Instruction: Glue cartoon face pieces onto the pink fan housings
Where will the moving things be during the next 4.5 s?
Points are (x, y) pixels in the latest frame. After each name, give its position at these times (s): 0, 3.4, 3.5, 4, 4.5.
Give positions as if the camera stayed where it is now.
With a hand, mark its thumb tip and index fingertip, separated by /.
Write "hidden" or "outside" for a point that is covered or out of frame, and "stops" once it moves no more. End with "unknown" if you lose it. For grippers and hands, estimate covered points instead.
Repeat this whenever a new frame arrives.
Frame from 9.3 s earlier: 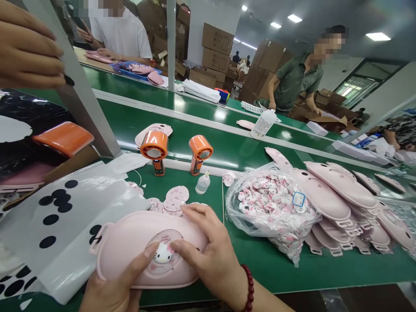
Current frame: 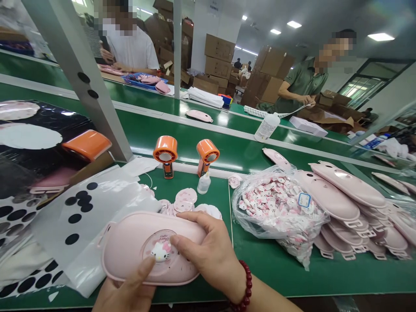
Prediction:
pink oval fan housing: (153, 249) (222, 150) stops
round printed pink disc: hidden hidden hidden (172, 216) (139, 292)
right hand: (169, 243)/(173, 219) (183, 213)/(177, 203) (183, 214)/(177, 213) (184, 218)/(177, 218) outside/(151, 298)

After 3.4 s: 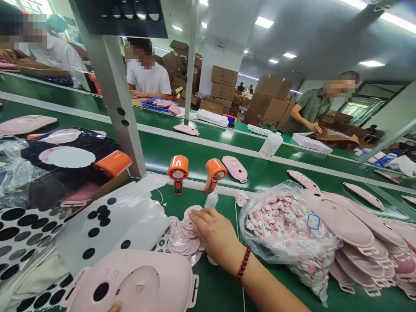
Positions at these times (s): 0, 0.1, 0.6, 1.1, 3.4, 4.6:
pink oval fan housing: hidden hidden hidden (159, 290) hidden (147, 267)
small clear glue bottle: (211, 200) (211, 200) (211, 200) (211, 200) (213, 198) (219, 249)
round printed pink disc: hidden hidden (184, 231) (158, 306) hidden (174, 265)
right hand: (194, 228)/(188, 218) (193, 230)/(187, 229) (196, 233)/(189, 234) outside (209, 205)/(217, 195) (214, 259)/(214, 246)

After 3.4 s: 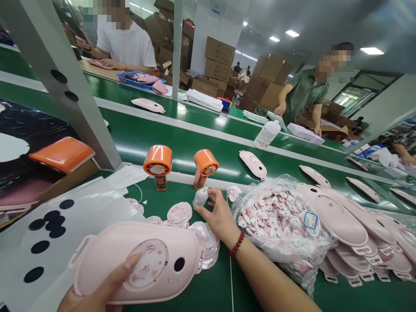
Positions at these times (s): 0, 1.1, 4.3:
pink oval fan housing: hidden (106, 304) (141, 290)
small clear glue bottle: (201, 198) (203, 311) (211, 205)
round printed pink disc: hidden (147, 293) (161, 283)
right hand: (197, 206)/(206, 193) (197, 304)/(197, 284) (163, 306)/(159, 290)

